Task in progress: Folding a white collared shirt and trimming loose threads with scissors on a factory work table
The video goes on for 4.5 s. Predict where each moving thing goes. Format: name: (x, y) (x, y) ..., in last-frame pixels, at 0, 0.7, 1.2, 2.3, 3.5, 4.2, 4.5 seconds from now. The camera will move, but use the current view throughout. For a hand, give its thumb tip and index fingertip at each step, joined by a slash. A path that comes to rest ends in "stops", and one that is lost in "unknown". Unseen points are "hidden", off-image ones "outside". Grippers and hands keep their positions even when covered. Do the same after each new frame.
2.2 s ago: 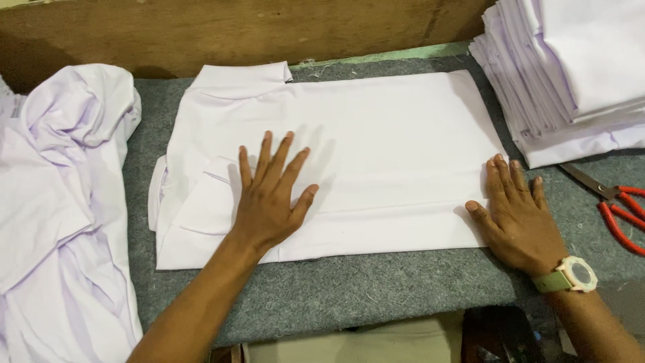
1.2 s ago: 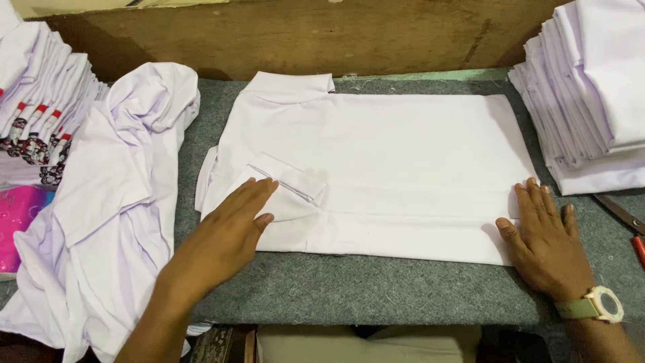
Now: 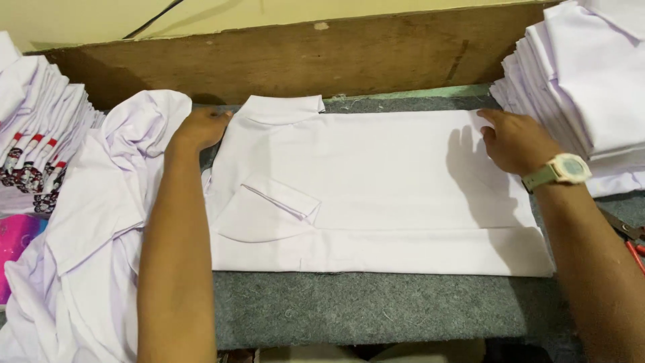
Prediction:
white collared shirt: (371, 190) (375, 193) (370, 198) (368, 204) (370, 202) (377, 211) (369, 207)
left hand: (230, 112)/(227, 118) (234, 101)/(246, 100) (248, 125)/(241, 135) (237, 183)/(251, 146) (280, 190)/(264, 154) (229, 147)/(215, 140) (229, 157)/(223, 143)
right hand: (487, 128)/(479, 112) (475, 125)/(475, 113) (499, 129)/(499, 132) (491, 159)/(486, 142) (329, 178)/(321, 156) (275, 131)/(274, 129) (249, 110)/(250, 122)

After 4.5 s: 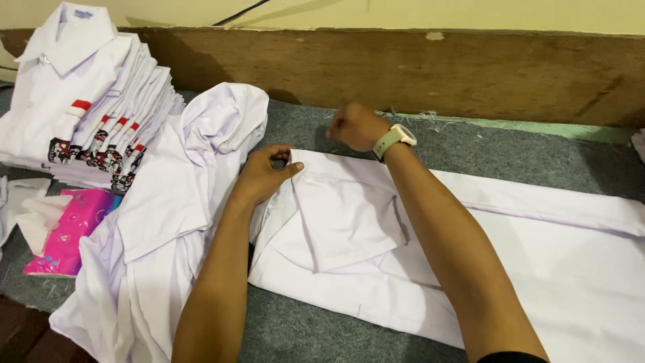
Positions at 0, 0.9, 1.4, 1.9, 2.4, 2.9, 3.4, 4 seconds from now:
left hand: (300, 168)/(295, 151) (295, 168)/(282, 152) (285, 159)/(296, 148) (291, 169)/(294, 145) (297, 164)/(287, 146) (349, 277)/(360, 236) (327, 254)/(337, 238) (321, 140)/(310, 137)
right hand: (331, 122)/(327, 133) (327, 104)/(340, 80) (305, 151)/(301, 145) (300, 152)/(302, 151) (324, 143)/(321, 127) (607, 246)/(599, 214) (608, 243)/(604, 236) (581, 188)/(586, 193)

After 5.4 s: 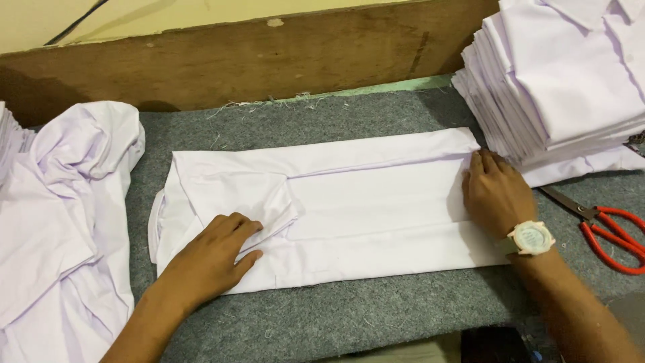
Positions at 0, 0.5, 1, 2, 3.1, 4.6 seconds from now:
white collared shirt: (333, 212) (332, 209) (317, 212) (323, 214) (340, 209) (329, 210)
left hand: (259, 255)/(262, 230) (293, 242)/(288, 208) (440, 171)/(429, 136) (420, 186)/(399, 154) (176, 153)/(179, 155) (251, 155)/(234, 151)
right hand: (465, 171)/(473, 151) (465, 152)/(481, 143) (465, 134)/(467, 125) (458, 148)/(455, 140) (204, 142)/(228, 152) (395, 149)/(409, 128)

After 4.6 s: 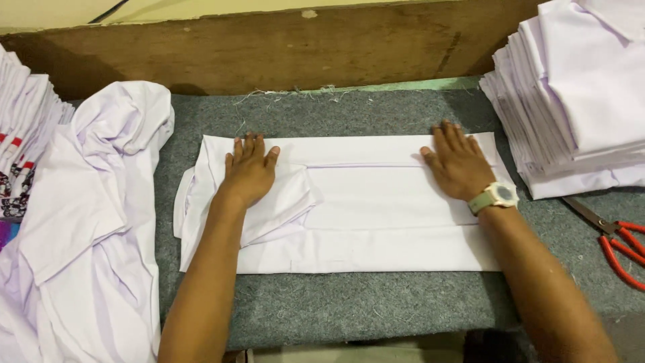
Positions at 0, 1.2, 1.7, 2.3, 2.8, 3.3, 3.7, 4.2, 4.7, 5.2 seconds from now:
left hand: (277, 145)/(259, 139) (183, 170)/(201, 152) (256, 235)/(258, 187) (232, 202)/(234, 214) (229, 219)/(234, 222) (219, 201)/(231, 199) (225, 202)/(238, 200) (221, 204)/(237, 196) (220, 202)/(236, 189) (218, 202)/(235, 190)
right hand: (418, 149)/(433, 129) (279, 232)/(267, 210) (283, 192)/(273, 188) (299, 189)/(288, 184) (298, 185)/(287, 175) (287, 186)/(282, 179) (245, 207)/(251, 201) (366, 83)/(357, 56) (307, 178)/(299, 172) (314, 160)/(308, 167)

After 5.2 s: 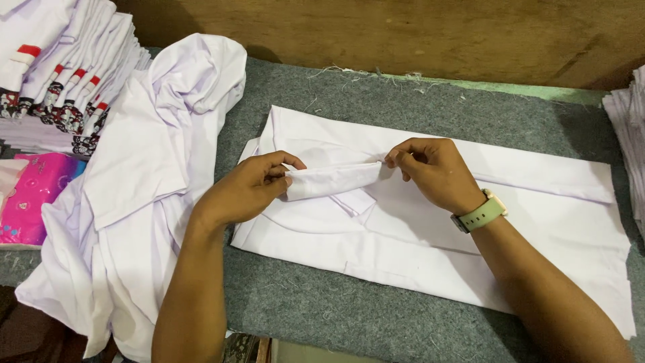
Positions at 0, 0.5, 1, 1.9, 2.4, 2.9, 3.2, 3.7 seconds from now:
red-handled scissors: hidden hidden hidden hidden hidden hidden (447, 231) (436, 220)
left hand: (284, 181)/(302, 172) (285, 184)/(302, 174) (376, 183)/(385, 159) (371, 182)/(372, 186) (369, 182)/(370, 183) (372, 177)/(371, 181) stops

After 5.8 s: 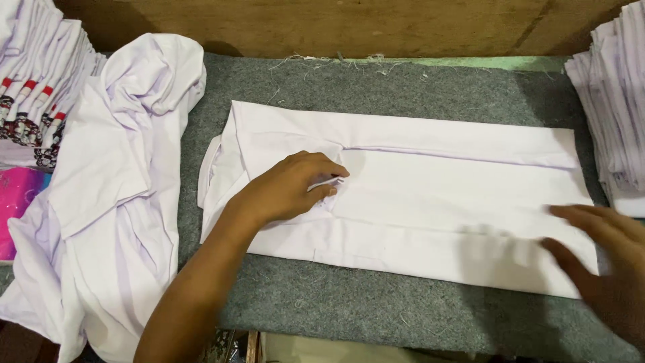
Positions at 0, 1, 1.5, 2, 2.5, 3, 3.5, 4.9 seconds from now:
white collared shirt: (397, 196) (394, 190) (389, 191) (389, 191) (380, 195) (385, 195) (390, 196) (393, 201)
left hand: (331, 189)/(345, 174) (315, 168)/(334, 166) (313, 206)/(318, 186) (267, 208)/(273, 207) (265, 198)/(268, 188) (258, 183)/(262, 187) (255, 183)/(259, 181) (244, 115)/(236, 107)
right hand: (512, 239)/(505, 211) (341, 203)/(334, 198) (338, 198)/(326, 173) (345, 192)/(335, 181) (343, 172)/(333, 166) (342, 166)/(335, 156) (345, 169)/(338, 155) (314, 130)/(304, 118)

